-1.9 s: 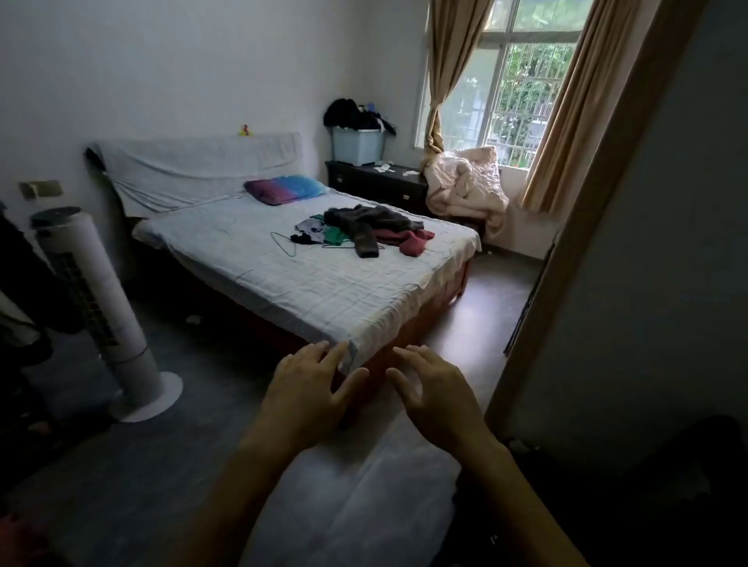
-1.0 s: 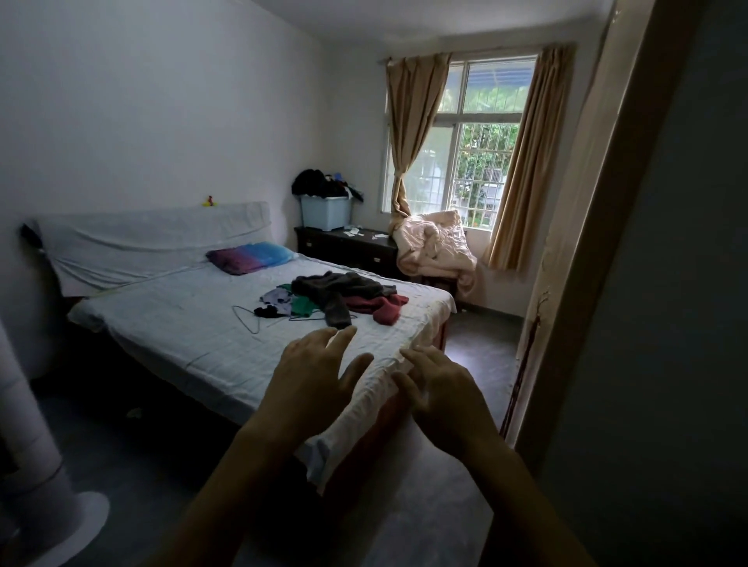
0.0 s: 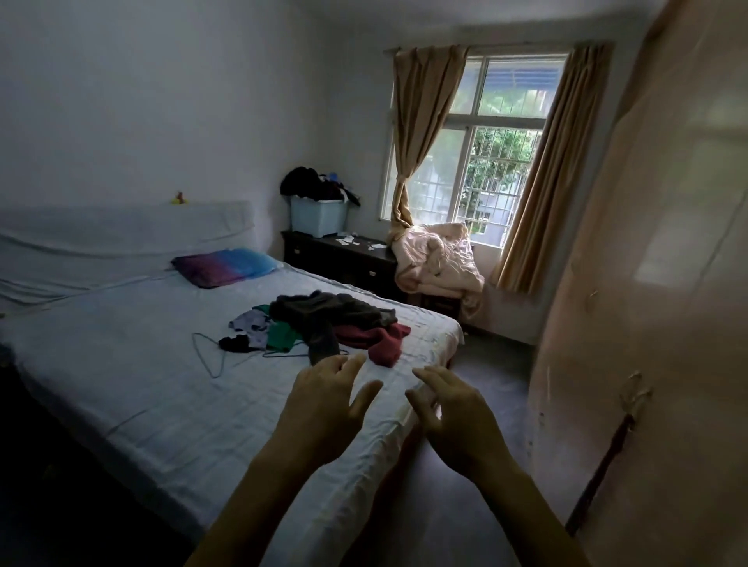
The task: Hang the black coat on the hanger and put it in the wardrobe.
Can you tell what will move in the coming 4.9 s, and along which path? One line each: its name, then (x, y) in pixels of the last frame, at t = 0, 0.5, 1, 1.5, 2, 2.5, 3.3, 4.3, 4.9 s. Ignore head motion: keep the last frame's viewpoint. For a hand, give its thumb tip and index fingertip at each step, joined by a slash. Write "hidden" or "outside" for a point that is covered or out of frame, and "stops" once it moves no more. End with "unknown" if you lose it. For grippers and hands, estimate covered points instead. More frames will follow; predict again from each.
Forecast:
left hand: (380, 378)/(364, 346) (404, 333)/(393, 323) (438, 327)/(427, 321) (423, 305)/(415, 304) (414, 293)/(406, 294) (430, 279)/(420, 280) (402, 268)/(393, 270) (352, 287)/(342, 286) (346, 303)/(339, 302)
right hand: (405, 391)/(411, 367) (420, 343)/(423, 336) (461, 331)/(461, 328) (441, 310)/(442, 310) (420, 292)/(420, 292) (433, 281)/(430, 281) (407, 272)/(403, 272) (357, 286)/(353, 287) (350, 293)/(346, 293)

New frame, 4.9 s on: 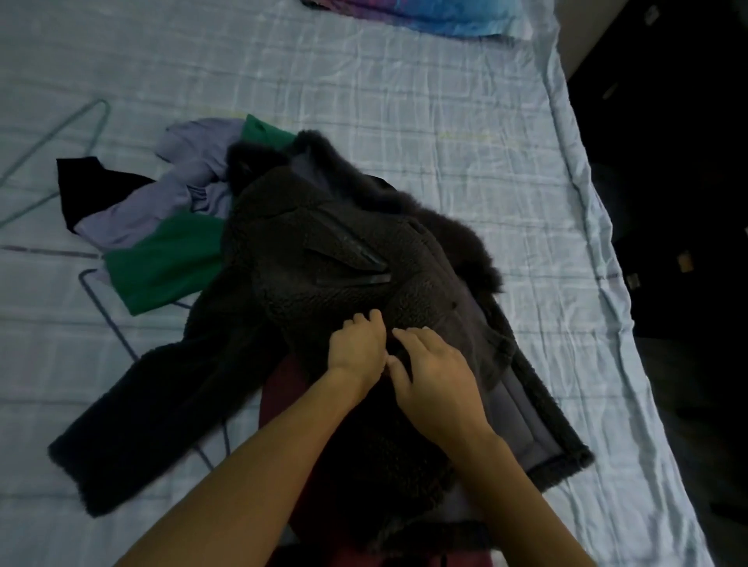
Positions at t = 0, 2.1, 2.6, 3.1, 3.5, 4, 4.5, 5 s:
black fur-collared coat: (362, 310) hidden hidden (301, 355) (291, 361) (269, 406) (254, 458) outside
purple hanger: (129, 333) (129, 333) (146, 326) (152, 330) (114, 328) outside outside hidden
right hand: (391, 356)/(395, 329) (47, 376)/(50, 366) (150, 350)/(161, 329) (164, 321)/(172, 301) (120, 309)/(120, 301) outside unknown

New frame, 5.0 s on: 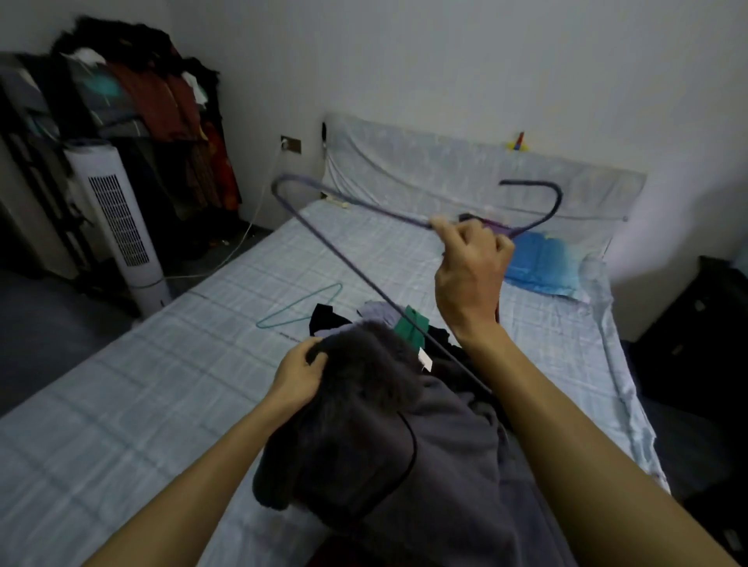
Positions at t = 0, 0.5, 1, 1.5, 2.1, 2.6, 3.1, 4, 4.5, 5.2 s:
black fur-collared coat: (409, 456) (411, 483) (444, 482) (415, 455) (417, 427) (435, 368) (515, 351) (421, 434) (406, 438) (452, 453)
purple hanger: (421, 263) (449, 368) (476, 417) (462, 397) (500, 370) (580, 213) outside (542, 348) (542, 371) (540, 412)
left hand: (321, 353)/(331, 346) (390, 358)/(375, 309) (425, 307)/(439, 331) (418, 306)/(416, 320) (439, 266)/(443, 282) (452, 296)/(464, 241) (462, 263)/(469, 210) (417, 238)/(385, 228) (378, 227)/(340, 226) (503, 412)/(492, 386)
right hand: (461, 253)/(436, 221) (466, 357)/(465, 329) (523, 377)/(533, 375) (495, 364)/(492, 381) (444, 344)/(473, 310) (572, 229)/(559, 235) outside/(739, 158) (563, 317)/(556, 359) (566, 330)/(547, 341) (520, 358)/(517, 370)

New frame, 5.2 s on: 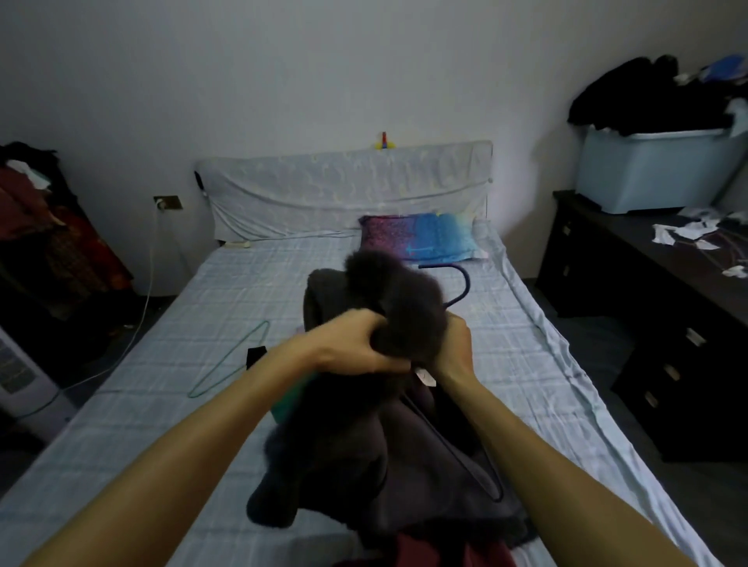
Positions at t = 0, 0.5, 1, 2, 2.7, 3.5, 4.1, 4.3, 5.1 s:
black fur-collared coat: (380, 421) (401, 444) (394, 433) (379, 398) (405, 348) (391, 333) (423, 310) (429, 301) (420, 302)
purple hanger: (446, 357) (411, 346) (374, 348) (387, 314) (366, 237) (389, 189) (441, 146) (458, 152) (423, 90)
left hand: (408, 367)/(396, 350) (370, 348)/(377, 328) (323, 358)/(332, 330) (346, 324)/(358, 302) (307, 268)/(312, 255) (322, 196)/(311, 178) (387, 210)/(375, 163) (285, 139)/(275, 126) (353, 171)/(336, 183)
right hand: (417, 319)/(415, 329) (398, 330)/(396, 334) (512, 349)/(486, 354) (463, 373)/(466, 359) (551, 191)/(535, 167) (497, 222)/(506, 153) (501, 173)/(502, 178) (538, 168)/(543, 175) (448, 152)/(469, 145)

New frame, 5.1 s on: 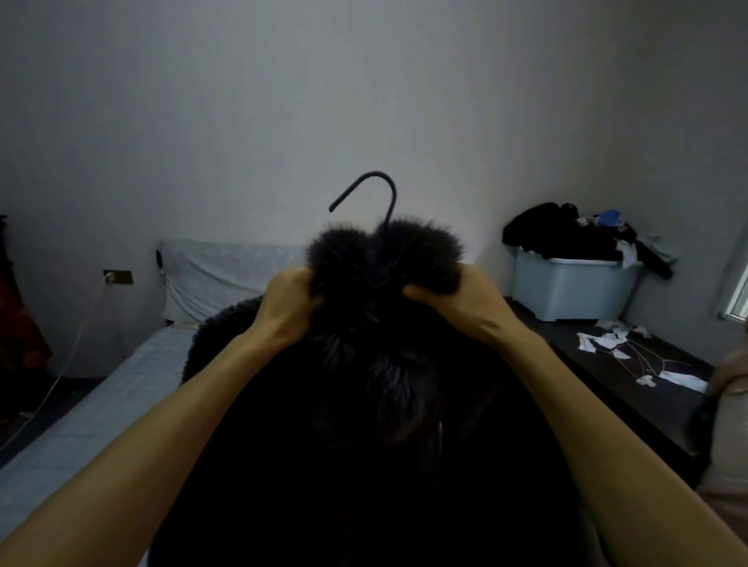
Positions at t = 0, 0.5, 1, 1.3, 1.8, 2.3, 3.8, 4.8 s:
black fur-collared coat: (374, 415) (343, 400) (369, 387) (387, 408) (391, 490) outside hidden hidden
purple hanger: (383, 240) (352, 233) (379, 201) (408, 249) (438, 277) outside hidden hidden
left hand: (322, 292)/(307, 300) (263, 250)/(250, 261) (306, 251)/(296, 258) (296, 291)/(299, 282) (303, 321)/(277, 333) (492, 332)/(467, 348) unknown
right hand: (402, 289)/(418, 282) (475, 319)/(461, 266) (436, 253)/(445, 255) (485, 269)/(508, 278) (524, 329)/(550, 343) outside unknown

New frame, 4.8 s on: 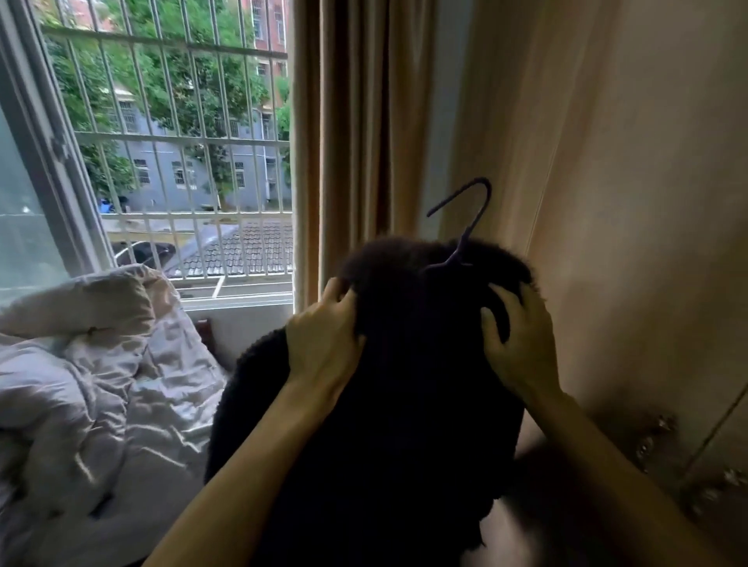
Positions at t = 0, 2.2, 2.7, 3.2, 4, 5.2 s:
black fur-collared coat: (380, 409) hidden hidden hidden (441, 465) outside
purple hanger: (450, 269) hidden hidden hidden (615, 430) outside

